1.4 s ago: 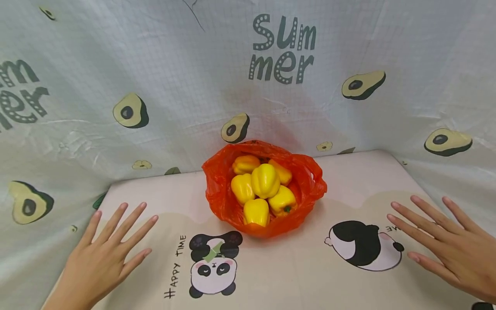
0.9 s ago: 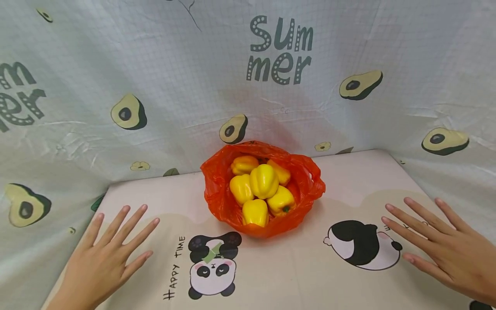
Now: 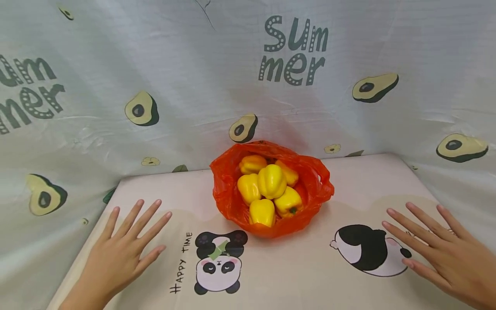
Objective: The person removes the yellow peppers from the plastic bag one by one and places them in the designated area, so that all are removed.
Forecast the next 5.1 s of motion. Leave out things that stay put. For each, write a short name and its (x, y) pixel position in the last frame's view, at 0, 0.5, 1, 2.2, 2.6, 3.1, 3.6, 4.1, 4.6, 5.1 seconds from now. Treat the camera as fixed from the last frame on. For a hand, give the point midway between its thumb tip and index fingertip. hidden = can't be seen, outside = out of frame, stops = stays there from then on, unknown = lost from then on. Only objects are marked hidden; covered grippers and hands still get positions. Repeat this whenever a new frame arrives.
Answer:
left hand: (166, 231) (187, 221) (227, 211) (269, 171) (271, 175) (276, 174) (279, 175) (280, 176) (276, 178) (276, 180)
right hand: (385, 246) (368, 236) (347, 211) (319, 177) (314, 183) (312, 188) stops

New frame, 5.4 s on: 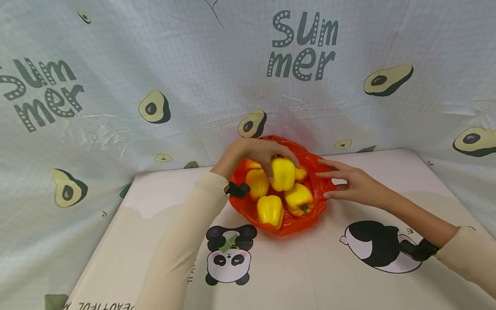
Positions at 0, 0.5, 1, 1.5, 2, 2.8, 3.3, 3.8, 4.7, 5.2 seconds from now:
yellow bell pepper: (282, 173) (273, 167) (262, 164) (255, 175) (239, 183) (216, 182) (194, 180) (187, 181) (176, 178) (172, 179)
left hand: (283, 174) (274, 169) (263, 165) (256, 175) (239, 182) (212, 181) (190, 180) (184, 181) (170, 179) (166, 180)

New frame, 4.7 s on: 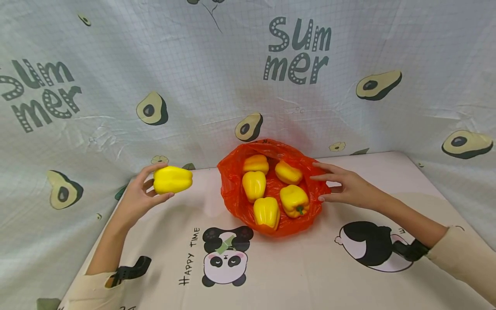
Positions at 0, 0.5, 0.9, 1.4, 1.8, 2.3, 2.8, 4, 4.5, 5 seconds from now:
yellow bell pepper: (173, 179) (169, 180) (166, 181) (164, 182) (161, 180) (160, 176) stops
left hand: (167, 180) (163, 181) (160, 181) (158, 182) (155, 178) (154, 175) (152, 175) (161, 171) (184, 167) (202, 172)

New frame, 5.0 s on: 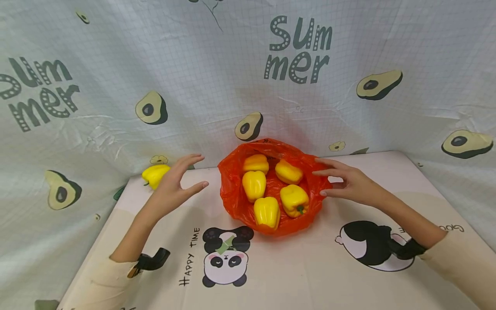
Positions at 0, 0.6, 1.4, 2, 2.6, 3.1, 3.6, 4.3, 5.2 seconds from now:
yellow bell pepper: (295, 201) (295, 201) (295, 201) (295, 201) (295, 201) (295, 201) (295, 201) (292, 200) (292, 190)
left hand: (203, 172) (221, 180) (250, 198) (269, 199) (289, 187) (293, 185) (297, 189) (292, 200) (298, 191)

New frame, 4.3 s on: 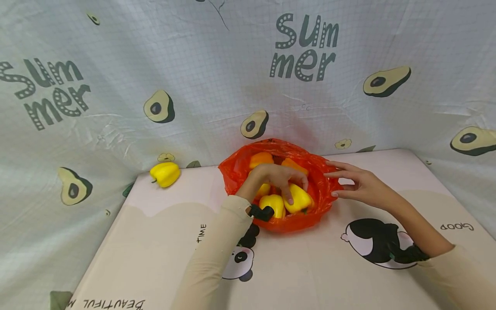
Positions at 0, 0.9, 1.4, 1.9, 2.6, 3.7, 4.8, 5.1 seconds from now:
yellow bell pepper: (298, 198) (297, 188) (291, 181) (289, 180) (279, 175) (261, 169) (223, 176) (217, 179)
left hand: (297, 198) (303, 189) (297, 182) (294, 182) (282, 176) (262, 169) (220, 175) (213, 178)

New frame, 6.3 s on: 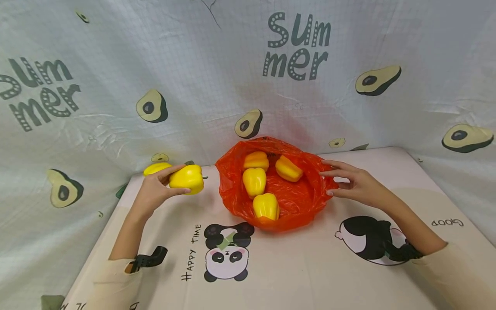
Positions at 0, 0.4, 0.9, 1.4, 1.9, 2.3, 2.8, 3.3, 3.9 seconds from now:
yellow bell pepper: (187, 179) (185, 178) (180, 178) (171, 172) (170, 175) (169, 178) (176, 177) stops
left hand: (185, 177) (183, 177) (177, 175) (168, 168) (167, 171) (168, 174) (175, 174) (175, 176) (169, 176)

